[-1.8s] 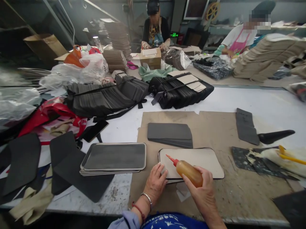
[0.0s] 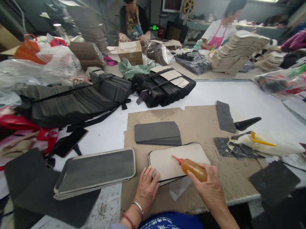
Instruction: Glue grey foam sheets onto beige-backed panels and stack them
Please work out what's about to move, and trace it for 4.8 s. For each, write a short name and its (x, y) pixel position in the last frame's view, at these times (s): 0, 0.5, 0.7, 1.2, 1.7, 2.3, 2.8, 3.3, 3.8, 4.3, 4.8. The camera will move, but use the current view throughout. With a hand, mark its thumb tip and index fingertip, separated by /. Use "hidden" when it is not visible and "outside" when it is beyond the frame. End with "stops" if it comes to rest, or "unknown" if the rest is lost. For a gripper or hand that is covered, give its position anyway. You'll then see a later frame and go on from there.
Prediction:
amber glue bottle with red nozzle: (193, 169) (177, 179) (208, 172) (206, 178) (207, 190) (207, 199) (217, 195) (232, 182) (247, 172) (233, 161) (227, 161)
left hand: (154, 183)/(157, 177) (152, 183)/(156, 179) (153, 184)/(156, 179) (153, 183)/(156, 179) (153, 184)/(156, 179) (153, 185)/(156, 179) (151, 178)/(153, 173) (151, 171)/(149, 165) (151, 171)/(150, 169) (154, 171)/(153, 172) (153, 171)/(155, 172)
right hand: (193, 168)/(201, 164) (181, 180)/(188, 173) (207, 173)/(215, 170) (202, 178)/(211, 174) (204, 189)/(212, 183) (196, 196)/(202, 190) (201, 186)/(199, 182) (213, 181)/(218, 177) (227, 168)/(227, 165) (217, 158)/(217, 155) (215, 158)/(215, 155)

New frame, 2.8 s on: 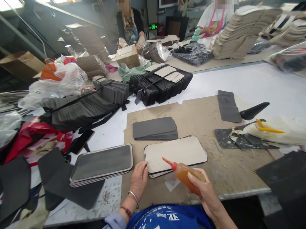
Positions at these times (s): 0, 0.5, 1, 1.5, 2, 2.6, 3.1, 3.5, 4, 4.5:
amber glue bottle with red nozzle: (189, 177) (209, 171) (221, 161) (211, 151) (210, 152) (174, 159) (202, 164) (230, 167) (221, 167) (223, 157)
left hand: (146, 168)/(148, 163) (148, 162)/(146, 157) (148, 163)/(147, 161) (149, 162)/(148, 163) (148, 162)/(150, 163) (148, 164)/(149, 160) (148, 163)/(146, 165) (151, 163)/(148, 164) (160, 162)/(156, 162) (160, 165)/(157, 163)
right hand: (190, 175)/(192, 172) (206, 171)/(213, 168) (222, 159)/(225, 156) (212, 149)/(215, 147) (211, 149)/(214, 147) (172, 161)/(178, 154) (199, 163)/(208, 159) (238, 165)/(230, 162) (231, 165)/(221, 162) (220, 162)/(225, 153)

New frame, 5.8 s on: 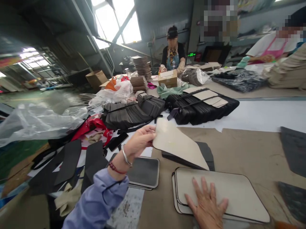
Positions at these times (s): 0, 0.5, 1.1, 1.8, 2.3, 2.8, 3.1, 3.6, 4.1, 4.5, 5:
amber glue bottle with red nozzle: outside outside outside outside (213, 206) (205, 195) (235, 200) (240, 214) (239, 221) outside outside
beige-backed panel with black edge: (179, 145) (144, 142) stops
left hand: (160, 136)/(157, 133) (130, 145)/(128, 142) (188, 214)/(194, 199) outside/(234, 222) (188, 220)/(192, 204) (189, 217)/(191, 203) (186, 213)/(191, 204) (184, 212)/(189, 204) (180, 211)/(185, 207) stops
right hand: (191, 195)/(194, 181) (193, 197)/(198, 183) outside unknown

